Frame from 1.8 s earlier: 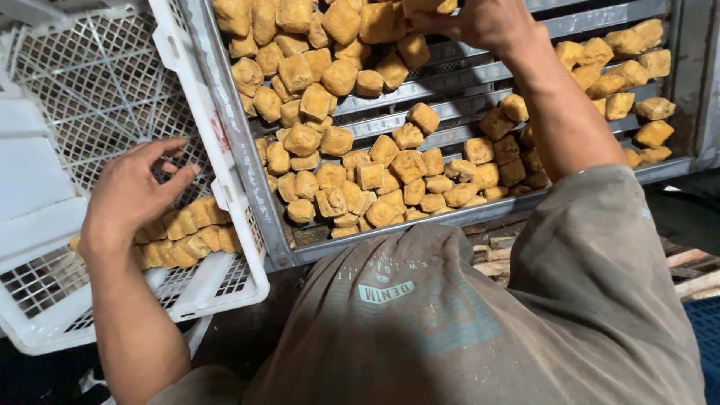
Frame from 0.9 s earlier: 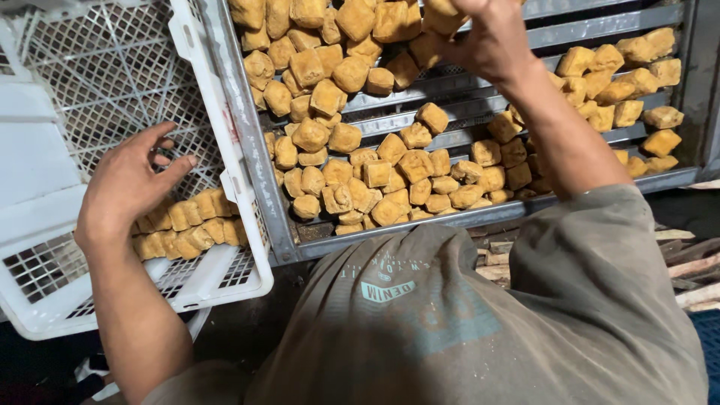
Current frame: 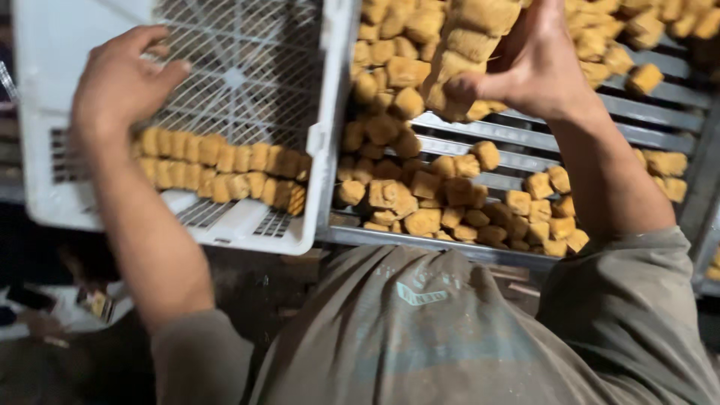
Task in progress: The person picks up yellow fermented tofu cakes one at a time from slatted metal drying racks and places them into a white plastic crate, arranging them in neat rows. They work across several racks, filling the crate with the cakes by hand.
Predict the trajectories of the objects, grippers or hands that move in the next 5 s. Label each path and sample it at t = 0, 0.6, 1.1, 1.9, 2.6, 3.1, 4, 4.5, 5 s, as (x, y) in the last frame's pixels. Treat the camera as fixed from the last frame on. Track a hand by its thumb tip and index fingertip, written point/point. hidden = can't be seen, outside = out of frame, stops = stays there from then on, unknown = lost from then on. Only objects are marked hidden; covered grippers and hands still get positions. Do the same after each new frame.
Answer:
first bunch of yellow tofu cakes: (470, 51) (150, 92) (257, 128) (263, 133) stops
second bunch of yellow tofu cakes: hidden hidden hidden hidden (461, 168) (518, 174) (553, 126) (518, 99) (499, 94)
left hand: (184, 68)/(166, 33) (173, 109)/(171, 81) (238, 135)/(248, 104) (238, 141)/(247, 113) (197, 142)/(214, 102) (176, 115)/(176, 73) (181, 100)/(163, 61) (194, 102)/(176, 57) (198, 100)/(179, 54)
right hand: (452, 87)/outside (228, 105)/(173, 83) (287, 140)/(278, 116) (272, 131)/(270, 126) (463, 183)/(457, 178) (513, 185)/(534, 175) (537, 123)/(556, 118) (499, 106)/(545, 83) (469, 101)/(532, 79)

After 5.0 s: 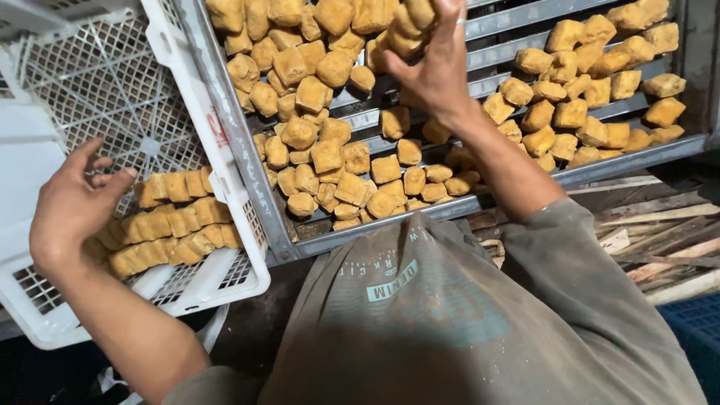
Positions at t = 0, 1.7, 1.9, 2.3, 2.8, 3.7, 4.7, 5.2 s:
second bunch of yellow tofu cakes: (407, 27) (66, 184) (35, 197) (67, 208) (119, 196) (145, 197) (139, 209) (112, 206)
left hand: (131, 176)/(95, 141) (54, 194)/(37, 185) (60, 197)/(42, 184) (87, 204)/(70, 180) (96, 177)/(93, 170) (167, 190)/(147, 164) (152, 195)/(143, 177) (134, 203)/(131, 169)
right hand: (386, 47)/outside (124, 193)/(71, 166) (99, 192)/(26, 172) (148, 195)/(73, 190) (152, 186)/(135, 166) (185, 173)/(187, 160) (172, 193)/(159, 177) unknown

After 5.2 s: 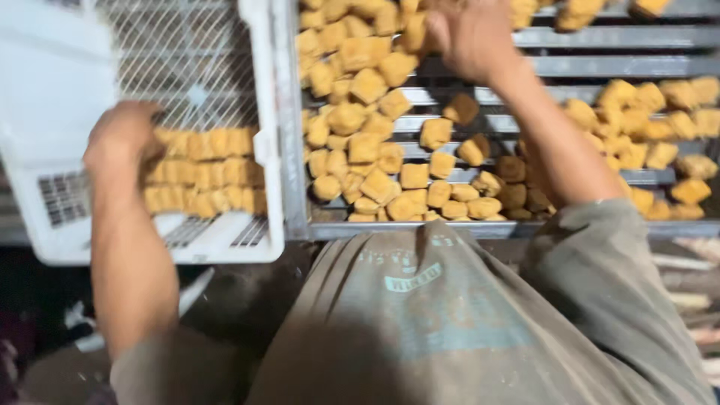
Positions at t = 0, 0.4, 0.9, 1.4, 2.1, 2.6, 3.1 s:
third bunch of yellow tofu cakes: hidden (506, 113) (493, 119) (476, 167) (462, 118) (455, 118) (449, 81)
left hand: (161, 146)/(167, 113) (238, 157)/(236, 133) (249, 151)/(250, 129) (230, 107)/(224, 84) (236, 108)/(230, 81) (234, 106)/(223, 80) (232, 107)/(222, 96)

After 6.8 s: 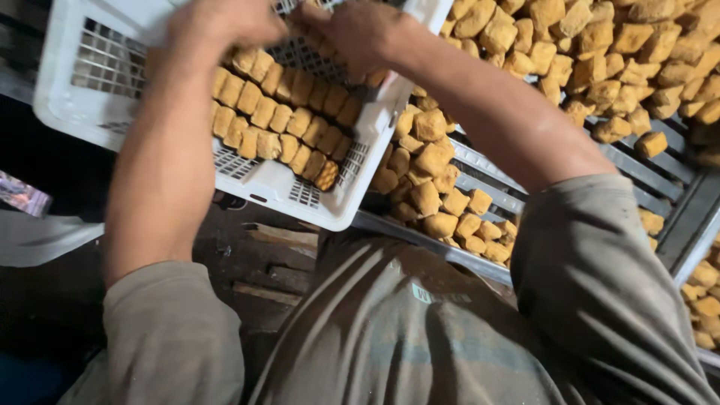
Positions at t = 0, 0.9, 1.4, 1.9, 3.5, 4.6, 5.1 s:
third bunch of yellow tofu cakes: (326, 45) (332, 79) (324, 65) stops
fourth bunch of yellow tofu cakes: hidden hidden hidden (559, 169) (532, 128) hidden hidden
left hand: (287, 43)/(296, 2) (287, 65)/(287, 53) (282, 75)/(276, 24) (256, 51)/outside (274, 57)/(271, 1) (276, 53)/outside (276, 50)/outside
right hand: (355, 64)/(330, 37) (331, 44)/(338, 38) (471, 168)/(475, 153) (547, 183)/(570, 168) (516, 144)/(543, 122) unknown

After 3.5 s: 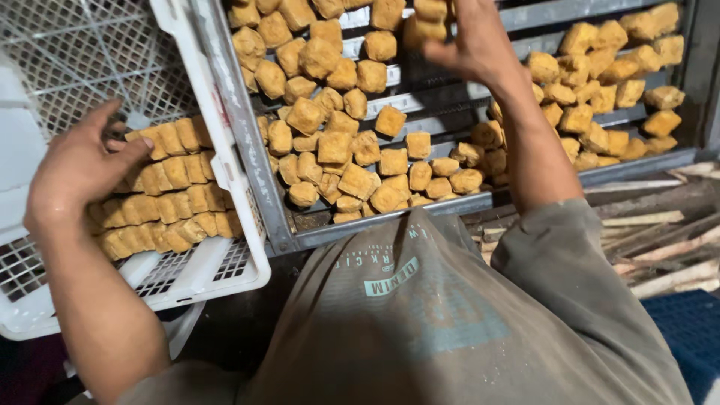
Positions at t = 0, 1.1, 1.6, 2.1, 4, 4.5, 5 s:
fourth bunch of yellow tofu cakes: (430, 18) hidden hidden outside (44, 130) (82, 137) (91, 135)
left hand: (148, 146)/(111, 99) (145, 142)/(103, 97) (142, 141)/(101, 96) (141, 138)/(99, 92) (43, 141)/(15, 134) (65, 144)/(60, 126) (71, 138)/(58, 129)

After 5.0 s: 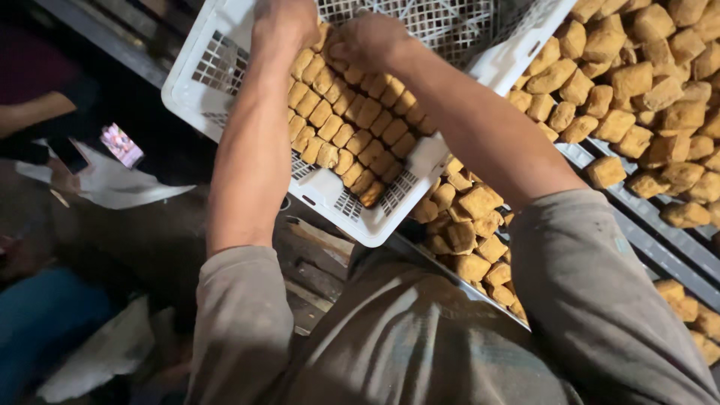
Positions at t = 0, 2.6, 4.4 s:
fourth bunch of yellow tofu cakes: (328, 40) (350, 67) (350, 67)
right hand: (330, 52)/(334, 48) (486, 258)/(490, 247) unknown

